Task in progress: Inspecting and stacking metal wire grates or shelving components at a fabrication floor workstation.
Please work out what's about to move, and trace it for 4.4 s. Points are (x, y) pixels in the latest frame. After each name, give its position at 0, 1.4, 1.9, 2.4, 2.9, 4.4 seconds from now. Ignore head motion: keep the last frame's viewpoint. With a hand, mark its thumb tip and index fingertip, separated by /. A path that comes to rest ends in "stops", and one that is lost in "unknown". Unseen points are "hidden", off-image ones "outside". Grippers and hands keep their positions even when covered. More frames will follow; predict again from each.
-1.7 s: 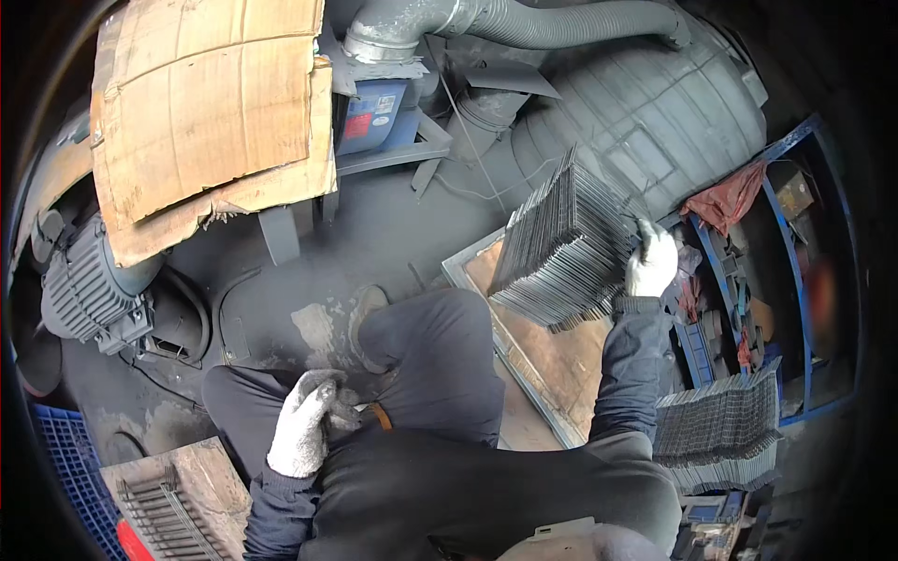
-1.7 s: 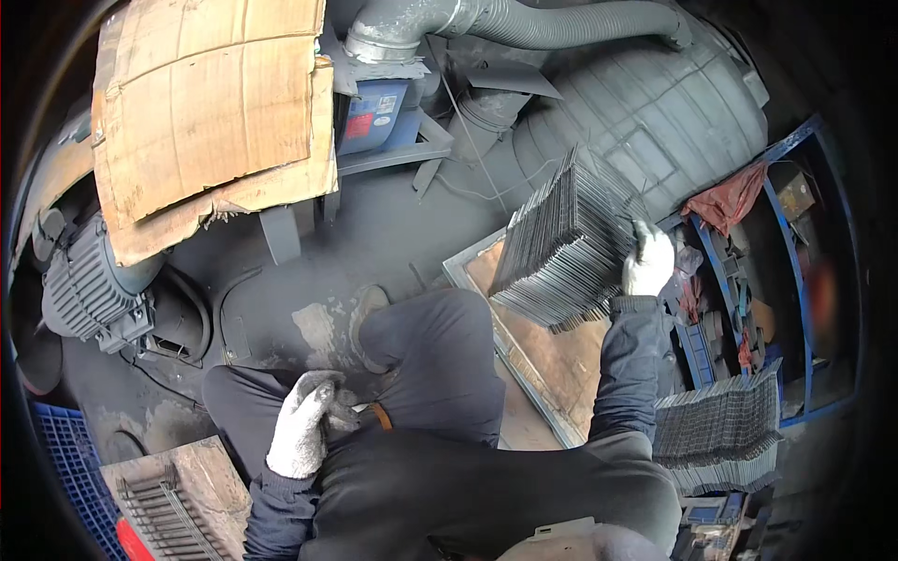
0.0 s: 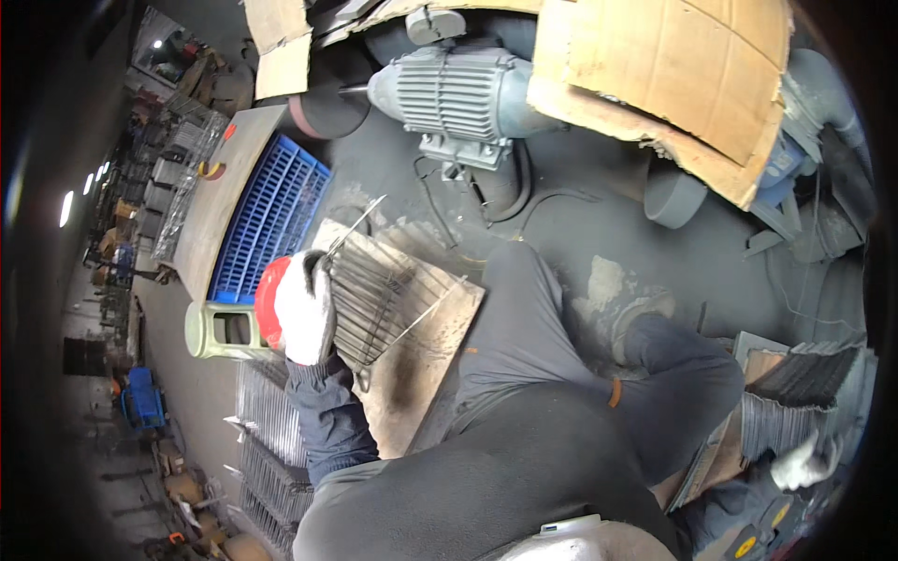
metal wire grate: (384, 296) (619, 265) (618, 268) (630, 273) (670, 287) (649, 259)
left hand: (323, 264)/(321, 257) (592, 239)/(586, 242) (593, 241)/(589, 244) (606, 245)/(608, 246) (632, 252)/(638, 249) (606, 264)/(602, 257)

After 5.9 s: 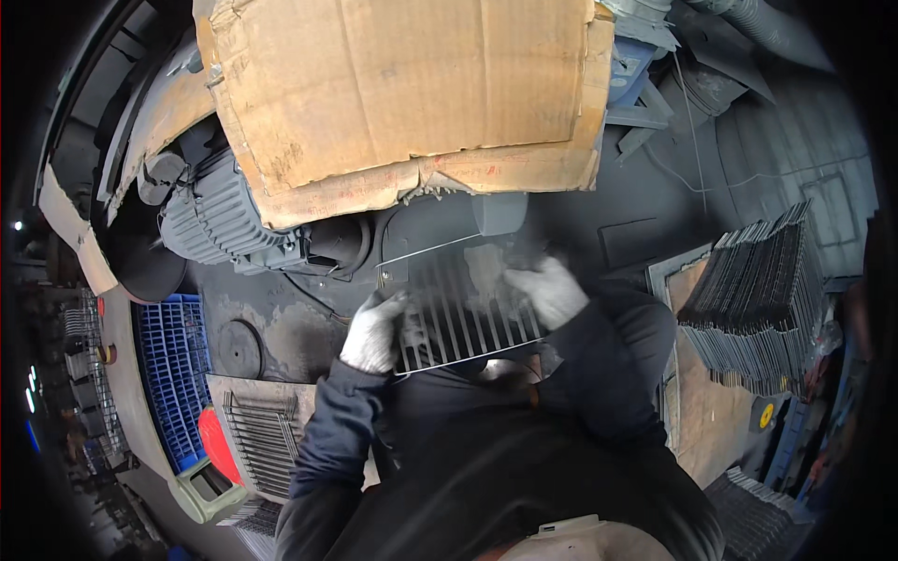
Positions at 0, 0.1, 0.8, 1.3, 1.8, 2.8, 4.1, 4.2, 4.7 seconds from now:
metal wire grate: (462, 299) (528, 289) (555, 286) (388, 329) (446, 342) (468, 338) (499, 262) (505, 296) (565, 361)
left hand: (411, 292)/(415, 286) (475, 275)/(477, 271) (494, 262)/(502, 261) (325, 339)/(328, 331) (381, 362)/(371, 351) (405, 336)/(411, 325) (427, 259)/(441, 257) (423, 297)/(441, 287) (494, 378)/(498, 357)
right hand: (523, 275)/(517, 268) (587, 270)/(578, 268) (609, 267)/(605, 257) (433, 309)/(434, 288) (510, 335)/(519, 317) (533, 314)/(521, 295) (580, 274)/(566, 244) (587, 294)/(567, 258) (653, 358)/(635, 336)

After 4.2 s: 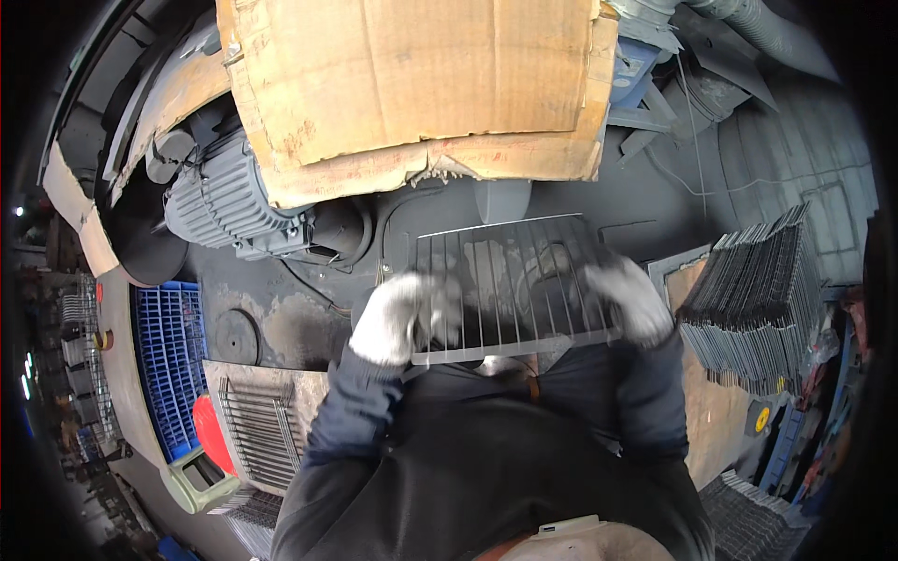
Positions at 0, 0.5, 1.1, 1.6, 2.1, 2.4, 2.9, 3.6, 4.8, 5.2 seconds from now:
metal wire grate: (511, 286) (569, 351) (570, 330) (634, 324) (549, 372) (534, 337) (532, 336) (805, 312) hidden hidden
left hand: (430, 282)/(448, 274) (497, 364)/(502, 344) (489, 344)/(502, 331) (555, 410)/(551, 396) (526, 373)/(527, 341) (481, 333)/(478, 332) (474, 334)/(479, 333) (499, 343)/(503, 340) (222, 418)/(211, 413) (231, 426)/(229, 423)
right hand: (592, 288)/(574, 253) (655, 354)/(639, 331) (635, 374)/(620, 338) (641, 379)/(645, 356) (591, 373)/(605, 343) (637, 304)/(678, 279) (595, 334)/(583, 319) (818, 353)/(826, 326) (754, 336)/(767, 335) (672, 307)/(681, 295)

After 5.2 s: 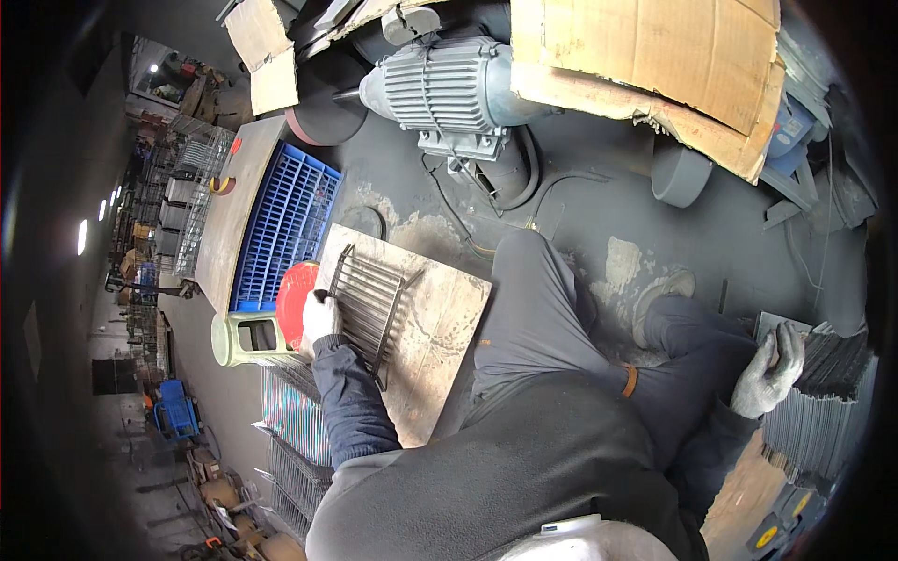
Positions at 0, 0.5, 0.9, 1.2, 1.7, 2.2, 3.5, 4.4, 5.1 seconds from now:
metal wire grate: (368, 309) (406, 299) (605, 266) (678, 273) (666, 269) (648, 262) (684, 281) (634, 261) (588, 251)
left hand: (324, 296)/(324, 294) (359, 264)/(356, 249) (544, 216)/(512, 172) (652, 238)/(649, 235) (639, 231)/(628, 229) (618, 222)/(610, 225) (658, 233)/(651, 233) (598, 221)/(602, 221) (542, 214)/(545, 219)
right hand: (775, 336)/(786, 326) (660, 304)/(675, 269) (666, 273)/(670, 265) (725, 276)/(723, 273) (715, 265)/(713, 260) (696, 261)/(697, 254) (728, 278)/(728, 270) (692, 257)/(686, 251) (638, 244)/(634, 233)

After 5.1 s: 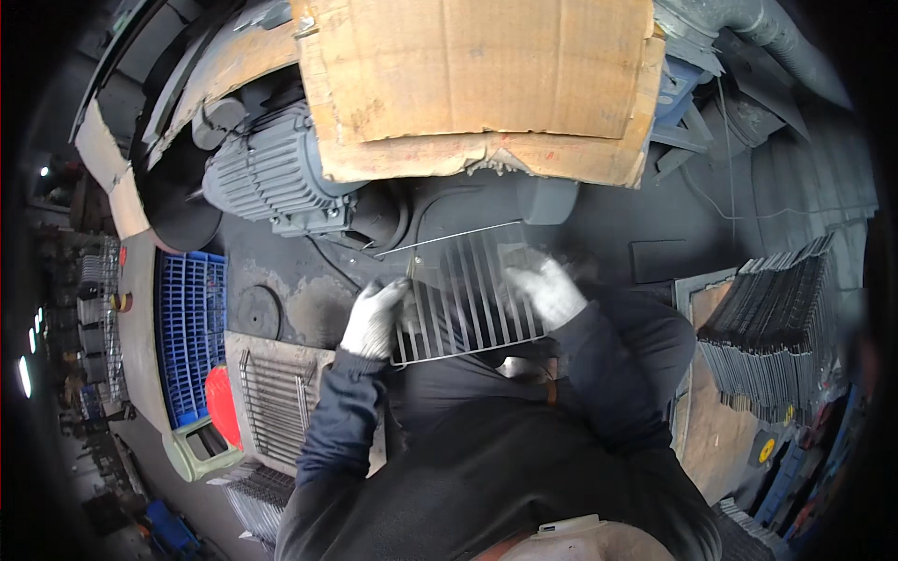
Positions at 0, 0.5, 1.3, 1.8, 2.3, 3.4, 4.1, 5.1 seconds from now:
metal wire grate: (464, 292) (494, 338) (555, 294) (513, 279) (512, 283) (508, 279) (486, 327) (503, 270)
left hand: (402, 280)/(407, 282) (482, 357)/(478, 330) (514, 302)/(504, 299) (473, 278)/(475, 278) (468, 280)/(469, 279) (454, 273)/(462, 271) (427, 344)/(415, 336) (434, 261)/(446, 261)
right hand: (512, 274)/(506, 262) (518, 347)/(520, 317) (607, 300)/(610, 278) (558, 274)/(556, 265) (563, 275)/(561, 266) (566, 267)/(562, 264) (547, 336)/(553, 323) (564, 256)/(550, 252)

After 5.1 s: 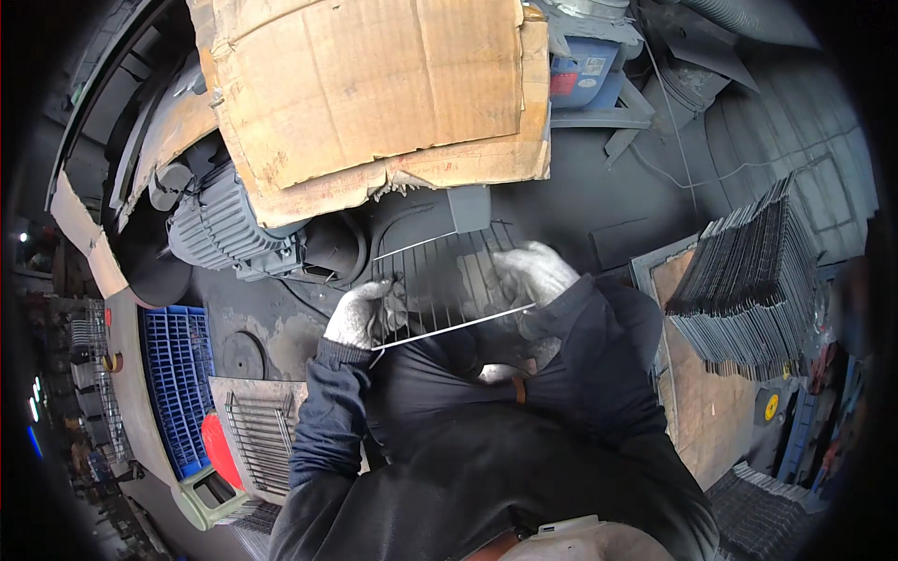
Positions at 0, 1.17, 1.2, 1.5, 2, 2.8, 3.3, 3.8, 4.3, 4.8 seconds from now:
metal wire grate: (449, 280) (477, 271) (481, 281) (514, 321) (510, 361) (489, 311) (474, 329) (449, 296) (573, 300) (866, 272)
left hand: (383, 282)/(394, 280) (416, 269)/(428, 265) (422, 279)/(434, 272) (449, 330)/(463, 307) (475, 380)/(481, 358) (424, 342)/(431, 342) (404, 315)/(415, 318) (390, 298)/(400, 292) (515, 298)/(521, 285) (465, 333)/(467, 322)
right hand: (507, 257)/(493, 256) (544, 280)/(532, 255) (549, 290)/(536, 263) (589, 314)/(576, 285) (539, 359)/(585, 304) (566, 314)/(564, 288) (554, 315)/(546, 291) (509, 285)/(504, 281) (643, 309)/(641, 289) (847, 363)/(858, 361)

